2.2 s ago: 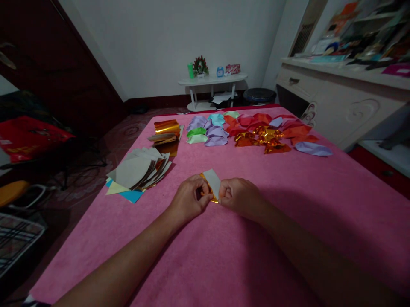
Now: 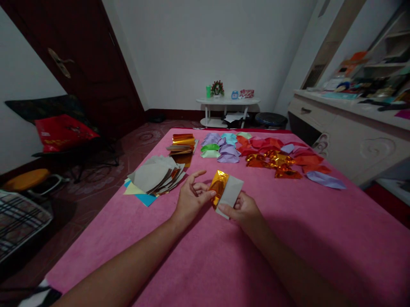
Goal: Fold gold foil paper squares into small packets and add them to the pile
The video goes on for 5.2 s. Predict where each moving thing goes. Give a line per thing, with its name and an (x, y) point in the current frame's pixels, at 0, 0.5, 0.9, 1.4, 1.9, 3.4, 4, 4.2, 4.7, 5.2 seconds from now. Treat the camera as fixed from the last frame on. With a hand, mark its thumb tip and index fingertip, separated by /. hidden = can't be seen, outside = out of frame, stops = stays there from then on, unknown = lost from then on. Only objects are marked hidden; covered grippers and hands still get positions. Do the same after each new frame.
gold foil paper with grey backing: (225, 193) (239, 192) (235, 196) (214, 206) (211, 213) (211, 203) stops
left hand: (217, 192)/(205, 172) (230, 207)/(224, 203) (224, 195)/(220, 205) (214, 196)/(214, 202) (216, 196)/(209, 203) (212, 224)/(218, 216) (211, 233)/(214, 230) (211, 233)/(213, 230) (211, 230)/(218, 225) (211, 229)/(215, 227)
right hand: (220, 203)/(220, 194) (228, 197)/(229, 199) (224, 199)/(226, 202) (234, 192)/(233, 194) (234, 201)/(226, 193) (232, 221)/(215, 214) (218, 211)/(220, 216) (217, 212)/(221, 214) (218, 210)/(220, 214) (220, 207)/(218, 210)

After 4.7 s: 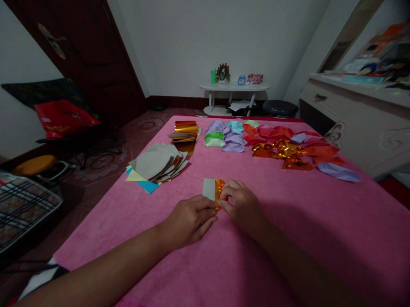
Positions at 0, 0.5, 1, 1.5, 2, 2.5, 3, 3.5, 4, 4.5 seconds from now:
gold foil paper with grey backing: (213, 193) (214, 192) (215, 194) (216, 197) (219, 195) (219, 204) (220, 207) stops
left hand: (214, 219)/(221, 215) (215, 218)/(219, 217) (195, 214)/(215, 207) (204, 210)/(214, 211) (213, 211)/(221, 208) (203, 194)/(214, 189) (200, 217)/(215, 212) (200, 218)/(216, 209) (211, 210)/(216, 211) (214, 211)/(212, 210)
right hand: (222, 200)/(224, 203) (224, 197)/(222, 199) (221, 215)/(217, 213) (231, 207)/(226, 214) (235, 209)/(228, 212) (242, 204)/(233, 211) (243, 210)/(233, 210) (243, 209)/(235, 212) (239, 209)/(232, 211) (238, 207)/(232, 211)

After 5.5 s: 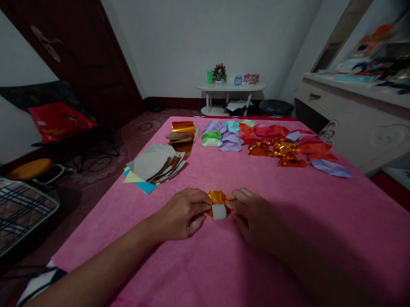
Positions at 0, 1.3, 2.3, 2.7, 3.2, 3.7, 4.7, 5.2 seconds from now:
gold foil paper with grey backing: (218, 205) (217, 198) (216, 195) (217, 191) (218, 197) (215, 196) (220, 186) (221, 189)
left hand: (206, 217)/(216, 211) (209, 204)/(212, 207) (217, 200)/(209, 192) (216, 193)/(209, 194) (219, 193)/(215, 195) (211, 184)/(205, 198) (205, 182)/(204, 178) (218, 195)/(219, 183)
right hand: (236, 213)/(227, 212) (231, 205)/(225, 209) (223, 196)/(226, 194) (224, 193)/(226, 195) (226, 193)/(224, 197) (223, 192)/(222, 196) (232, 187)/(228, 172) (231, 189)/(224, 176)

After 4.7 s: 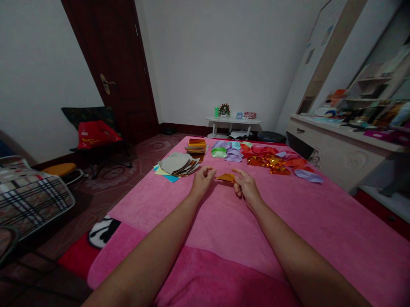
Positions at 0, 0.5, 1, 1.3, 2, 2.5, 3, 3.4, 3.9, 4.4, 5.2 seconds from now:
gold foil paper with grey backing: (226, 178) (228, 178) (226, 181) (225, 180) (225, 180) (223, 182) (224, 181) (225, 176) (275, 165) hidden hidden
left hand: (217, 172)/(216, 171) (226, 180)/(226, 175) (219, 177)/(221, 177) (218, 178)/(217, 182) (220, 175)/(218, 183) (219, 174)/(219, 184) (219, 174)/(218, 183) (217, 173)/(219, 177) (220, 179)/(221, 180) (205, 173)/(207, 169) (182, 168)/(178, 167)
right hand: (235, 176)/(232, 170) (234, 176)/(230, 172) (234, 180)/(231, 179) (234, 179)/(231, 183) (232, 176)/(233, 182) (231, 180)/(231, 185) (232, 176)/(229, 185) (234, 178)/(232, 184) (267, 168)/(267, 170) (269, 167)/(270, 162) (259, 169)/(256, 167)

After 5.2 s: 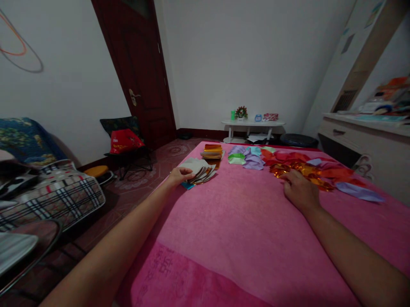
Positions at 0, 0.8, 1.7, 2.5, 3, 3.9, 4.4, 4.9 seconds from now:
gold foil paper with grey backing: (192, 168) (249, 198) (254, 197) (249, 193) (247, 194) (248, 195) (249, 195) (251, 197)
left hand: (197, 176)/(193, 174) (246, 198)/(247, 199) (250, 202)/(255, 202) (241, 191)/(244, 193) (241, 190)/(245, 194) (237, 187)/(240, 194) (236, 188)/(238, 191) (237, 190)/(235, 195)
right hand: (286, 180)/(282, 178) (265, 203)/(254, 184) (266, 201)/(272, 213) (259, 194)/(264, 201) (257, 194)/(261, 205) (259, 190)/(265, 199) (263, 188)/(263, 191) (264, 188)/(268, 193)

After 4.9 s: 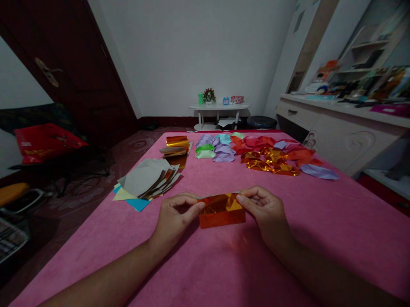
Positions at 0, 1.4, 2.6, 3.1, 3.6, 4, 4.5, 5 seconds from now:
gold foil paper with grey backing: (222, 210) (223, 210) (223, 217) (227, 218) (222, 215) (221, 207) (220, 200) (229, 192)
left hand: (204, 204)/(201, 212) (205, 205)/(196, 207) (214, 206)/(213, 208) (229, 218)/(213, 206) (218, 218)/(214, 200) (214, 200)/(210, 202) (216, 194)/(209, 198) (202, 184)/(209, 191)
right hand: (237, 196)/(242, 199) (238, 197)/(244, 202) (237, 206)/(235, 207) (236, 206)/(236, 207) (233, 201)/(238, 202) (235, 194)/(240, 190) (227, 198)/(235, 214) (236, 192)/(237, 214)

